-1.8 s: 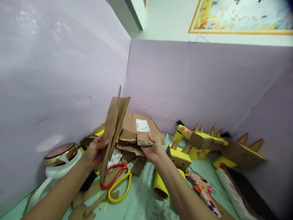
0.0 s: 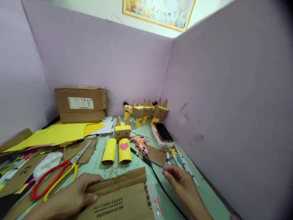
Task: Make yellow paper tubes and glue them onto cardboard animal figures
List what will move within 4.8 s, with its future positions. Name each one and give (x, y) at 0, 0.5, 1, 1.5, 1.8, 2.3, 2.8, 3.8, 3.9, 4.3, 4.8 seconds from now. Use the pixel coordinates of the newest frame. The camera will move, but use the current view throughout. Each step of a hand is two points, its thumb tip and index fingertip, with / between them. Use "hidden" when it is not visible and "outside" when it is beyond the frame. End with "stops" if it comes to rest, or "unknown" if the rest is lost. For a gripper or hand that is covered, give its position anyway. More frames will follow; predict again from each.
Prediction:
cardboard strip with printed text and tape: hidden (118, 210) (122, 216) outside outside outside outside outside (126, 219) (125, 219) (128, 192)
right hand: (163, 170)/(162, 172) (160, 179)/(158, 181) (150, 209)/(149, 187) outside (151, 219)/(146, 207) (146, 204)/(144, 188) outside/(140, 214) outside/(145, 207) outside/(144, 208) outside/(145, 202) (153, 188)/(154, 195)

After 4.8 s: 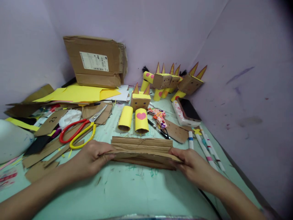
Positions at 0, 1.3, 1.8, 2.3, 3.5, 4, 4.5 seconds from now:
cardboard strip with printed text and tape: (144, 157) (130, 147) (120, 141) (117, 142) (15, 88) (34, 94) (51, 92)
creased cardboard strip: (142, 145) (142, 145) (142, 145) (142, 145) (142, 145) (138, 153) (146, 155)
left hand: (115, 154)/(115, 160) (94, 122)/(98, 120) (112, 134)/(112, 142) (106, 127)/(113, 136) (40, 113)/(42, 116) (51, 106)/(53, 104) (64, 102)/(66, 98)
right hand: (172, 160)/(172, 167) (155, 151)/(152, 155) (133, 163)/(128, 156) (130, 172)/(127, 168) (180, 145)/(183, 141) (156, 149)/(157, 134) (154, 150)/(160, 152)

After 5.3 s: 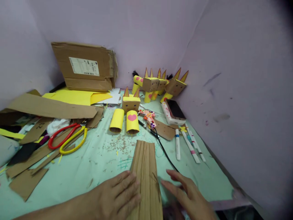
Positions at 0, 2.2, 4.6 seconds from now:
creased cardboard strip: (145, 183) (133, 161) (54, 119)
left hand: (128, 210)/(142, 196) (119, 181)/(126, 175) (47, 111)/(48, 109)

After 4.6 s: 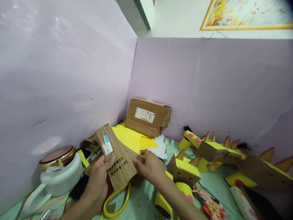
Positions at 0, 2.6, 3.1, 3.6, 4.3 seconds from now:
flattened cardboard box with white label: (147, 117) (147, 117) (147, 118) (153, 96) hidden
creased cardboard strip: (114, 158) (114, 127) stops
right hand: (138, 160)/(141, 155) (162, 102)/(169, 98) (157, 113)/(159, 114) (185, 95)/(183, 97) unknown

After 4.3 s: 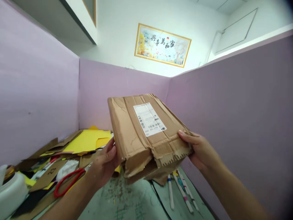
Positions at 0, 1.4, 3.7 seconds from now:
right hand: (175, 132)/(173, 130) (164, 168)/(165, 160) unknown

